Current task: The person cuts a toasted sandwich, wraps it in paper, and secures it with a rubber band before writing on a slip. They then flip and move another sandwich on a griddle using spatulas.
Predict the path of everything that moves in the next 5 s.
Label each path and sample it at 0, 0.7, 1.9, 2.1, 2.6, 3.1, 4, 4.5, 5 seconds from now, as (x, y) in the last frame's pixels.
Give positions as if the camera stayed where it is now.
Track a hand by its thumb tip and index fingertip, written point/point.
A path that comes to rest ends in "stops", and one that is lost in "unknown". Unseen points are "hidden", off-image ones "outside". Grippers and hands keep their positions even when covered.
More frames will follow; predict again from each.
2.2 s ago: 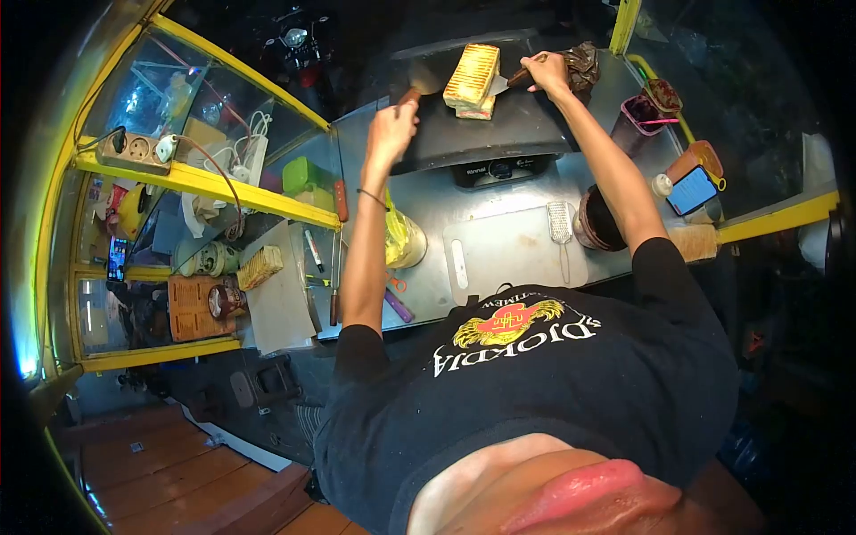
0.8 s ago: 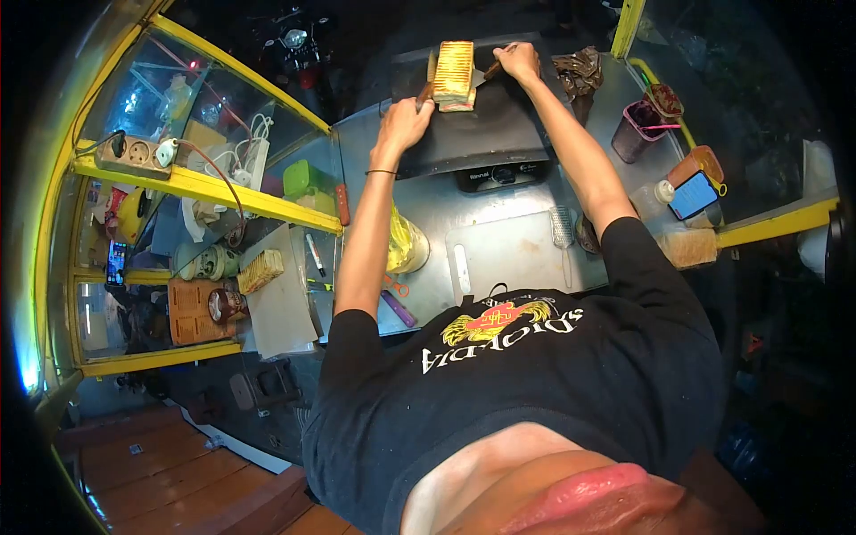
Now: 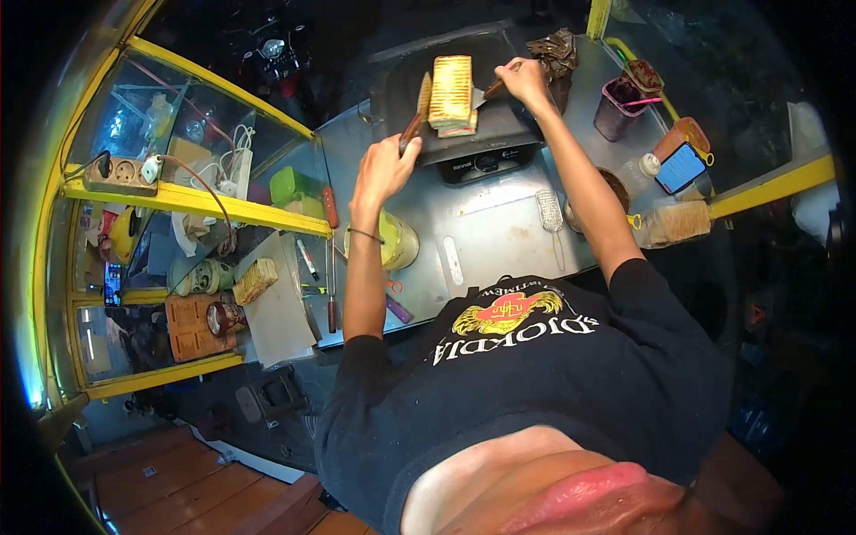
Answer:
thick toasted sandwich loaf: (452, 94) (469, 68) (441, 72) (448, 88) (448, 88) (421, 94) (439, 82) (499, 60) (452, 68)
metal spatula with orange-brown handle: (420, 111) (443, 89) (385, 87) (402, 113) (402, 126) (402, 114) (418, 107) (475, 75) (434, 139)
metal spatula with dark handle: (487, 92) (501, 69) (483, 36) (535, 68) (513, 107) (477, 20) (501, 39) (516, 51) (523, 102)
left hand: (419, 136)/(406, 144) (444, 111)/(430, 122) (379, 121)/(387, 134) (394, 136)/(398, 154) (397, 144)/(402, 165) (406, 131)/(401, 147) (428, 123)/(422, 137) (503, 103)/(489, 114) (445, 151)/(452, 165)
right hand: (495, 66)/(503, 69) (505, 44)/(515, 48) (511, 57)/(508, 43) (545, 75)/(545, 68) (541, 88)/(537, 92) (483, 20)/(476, 10) (487, 61)/(490, 53) (515, 58)/(517, 49) (534, 95)/(539, 98)

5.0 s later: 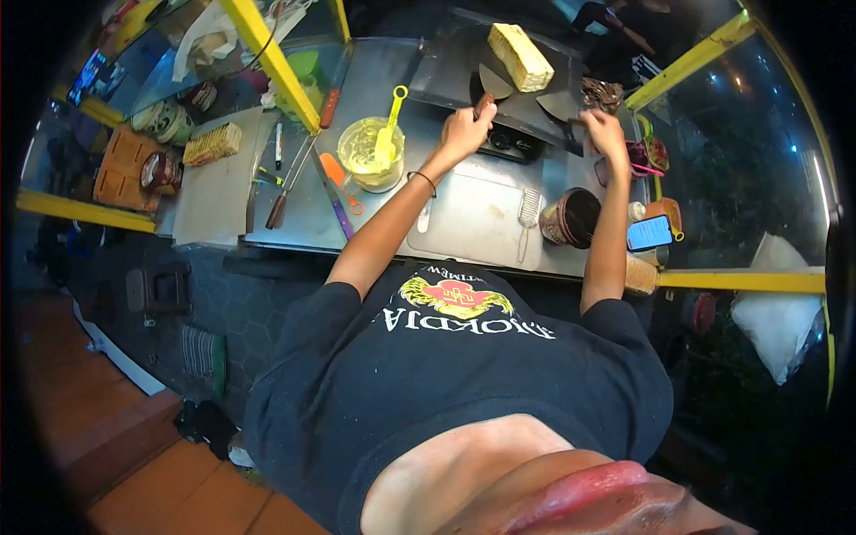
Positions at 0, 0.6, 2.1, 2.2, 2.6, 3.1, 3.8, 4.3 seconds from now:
metal spatula with orange-brown handle: (490, 92) hidden (485, 103) (485, 103) (485, 103) (487, 99) (491, 67) (534, 60)
metal spatula with dark handle: (566, 112) (555, 120) (555, 120) (555, 120) (555, 120) (555, 120) (574, 112) (554, 75)
yellow plastic butter spreader: (391, 127) (390, 133) (509, 87) (516, 85) (519, 80) (389, 146) stops
left hand: (496, 105)/(486, 122) (348, 197)/(340, 197) (477, 115)/(483, 131) (478, 119)/(482, 135) (484, 131)/(471, 142) (488, 136)/(485, 131) (494, 86)/(481, 99) (546, 83)/(528, 87)
right hand: (582, 111)/(581, 116) (392, 96)/(390, 81) (543, 94)/(544, 93) (548, 90)/(549, 87) (550, 85)/(548, 77) (430, 128)/(428, 115) (596, 120)/(593, 119) (558, 87)/(559, 78)

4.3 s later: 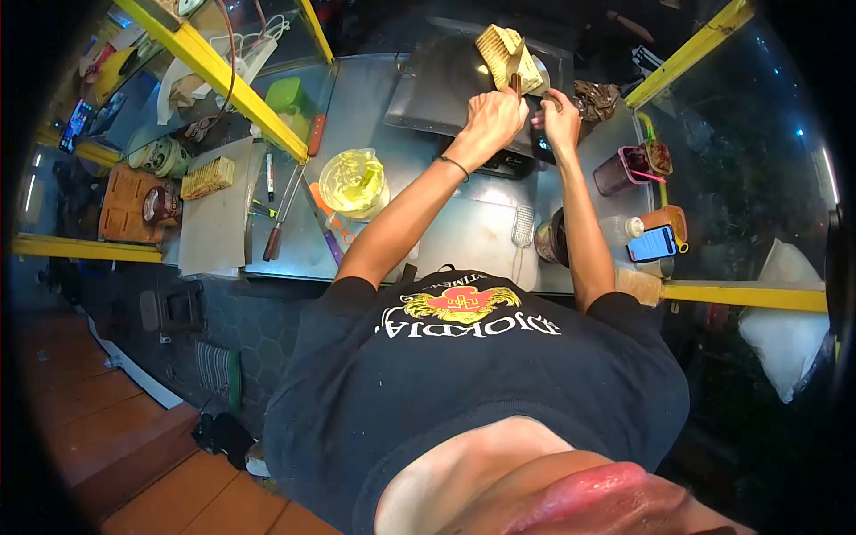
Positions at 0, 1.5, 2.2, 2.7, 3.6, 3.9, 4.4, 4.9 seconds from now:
metal spatula with orange-brown handle: (515, 71) (454, 75) (434, 121) stops
metal spatula with dark handle: (540, 83) (561, 69) (540, 122) (540, 122) (540, 122) hidden hidden hidden
left hand: (525, 98)/(506, 104) (454, 93)/(446, 106) (437, 232)/(446, 233) (182, 266)/(176, 268) (162, 245)/(166, 240) (199, 264)/(193, 248) (171, 229)/(177, 226) (198, 236)/(188, 200)
right hand: (544, 97)/(546, 87) (560, 83)/(565, 74) (546, 144)/(552, 137) (223, 274)/(222, 270) (198, 246)/(194, 236) (192, 255)/(196, 253) (207, 232)/(182, 212) (225, 223)/(204, 194)

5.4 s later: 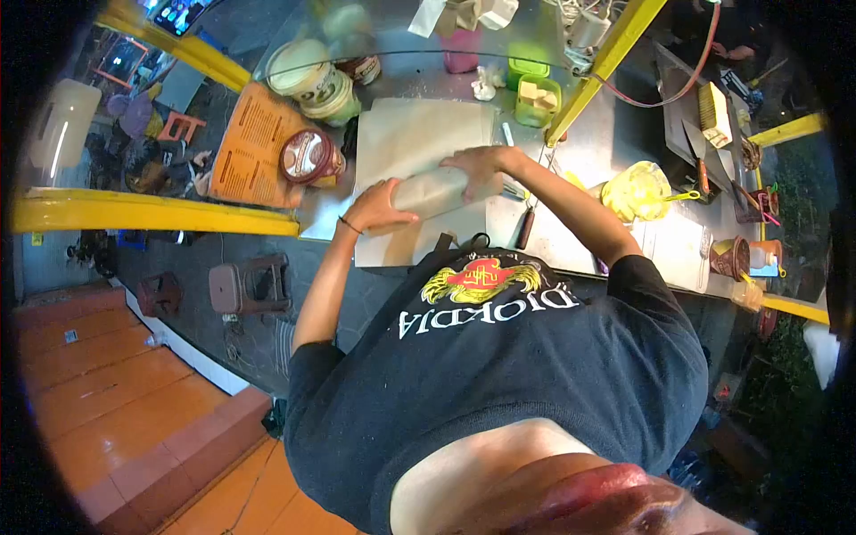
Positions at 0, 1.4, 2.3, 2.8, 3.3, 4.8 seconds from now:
brown wrapping paper sheet: (431, 191) (449, 176) (439, 184) (443, 180) (426, 181) (440, 179)
small blue-green stapler: (514, 191) (514, 191) (506, 181) (482, 175) (497, 166) (521, 176)
left hand: (414, 218)/(401, 178) (479, 159)/(481, 149) (479, 163)/(473, 162) (480, 164)/(475, 159) (438, 201)/(440, 204) (470, 132)/(469, 131)
right hand: (469, 199)/(443, 163) (475, 170)/(475, 165) (502, 187)/(510, 173) (479, 175)/(484, 165) (483, 166)/(485, 144) (480, 141)/(481, 140)

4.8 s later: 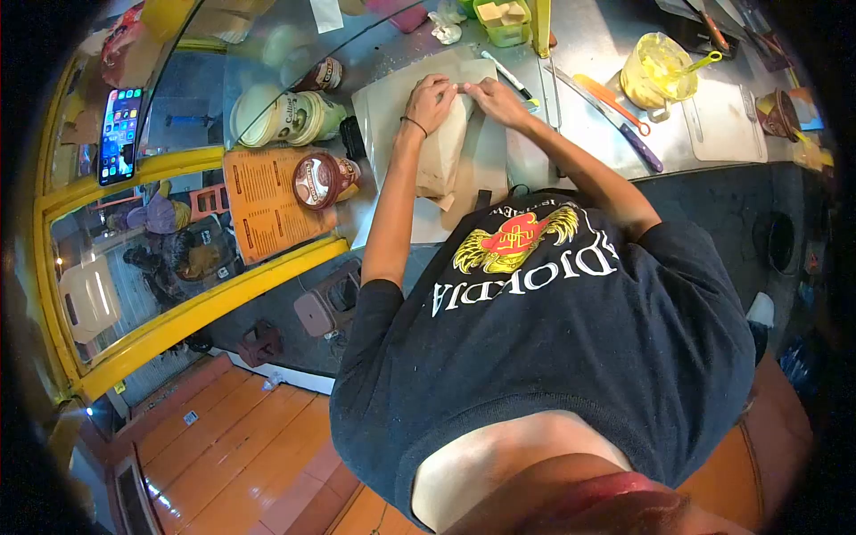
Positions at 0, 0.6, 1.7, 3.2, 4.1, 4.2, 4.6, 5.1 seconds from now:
metal spatula with orange-brown handle: (709, 23) (709, 23) (709, 23) (728, 13) hidden hidden hidden hidden
brown wrapping paper sheet: (445, 144) (446, 147) (374, 171) (338, 173) stops
small blue-green stapler: (527, 103) (505, 98) (518, 73) stops
left hand: (453, 83)/(452, 82) (465, 87)/(467, 89) (358, 162)/(361, 150) (722, 20)/(726, 31) unknown
right hand: (467, 87)/(469, 85) (505, 102)/(504, 87) (481, 163)/(463, 136) unknown

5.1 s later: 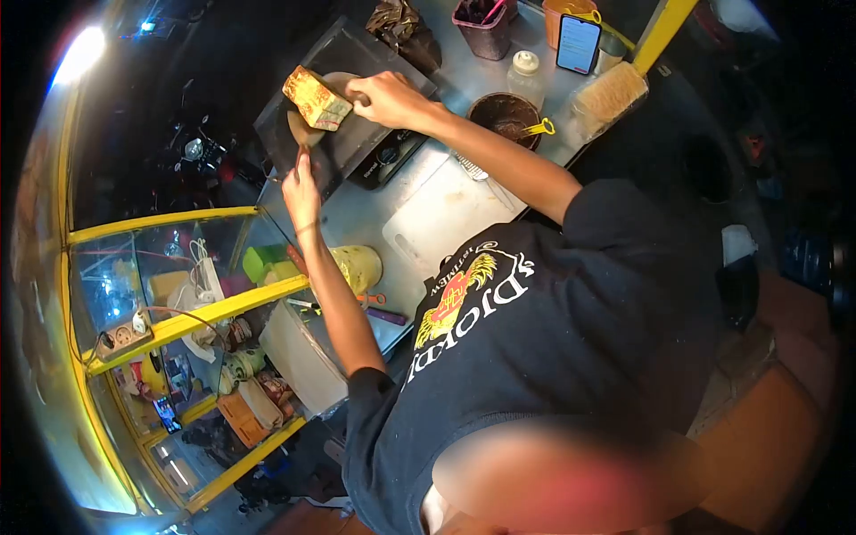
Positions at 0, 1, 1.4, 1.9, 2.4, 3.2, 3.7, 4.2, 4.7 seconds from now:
metal spatula with orange-brown handle: (302, 139) (333, 169) stops
metal spatula with dark handle: (346, 88) (383, 101) stops
left hand: (303, 151)/(317, 167) (417, 209)/(425, 215) (417, 217)/(425, 222) (420, 216)/(427, 221) (423, 214)/(433, 214) (455, 219)/(464, 220) (450, 220)/(464, 226) stops
right hand: (356, 101)/(356, 91) (561, 58)/(564, 24) (562, 54)/(564, 21) (570, 61)/(572, 31) (587, 72)/(583, 52) (588, 74)/(582, 53) (594, 71)/(579, 50) (597, 69)/(581, 42) (596, 69)/(582, 41)

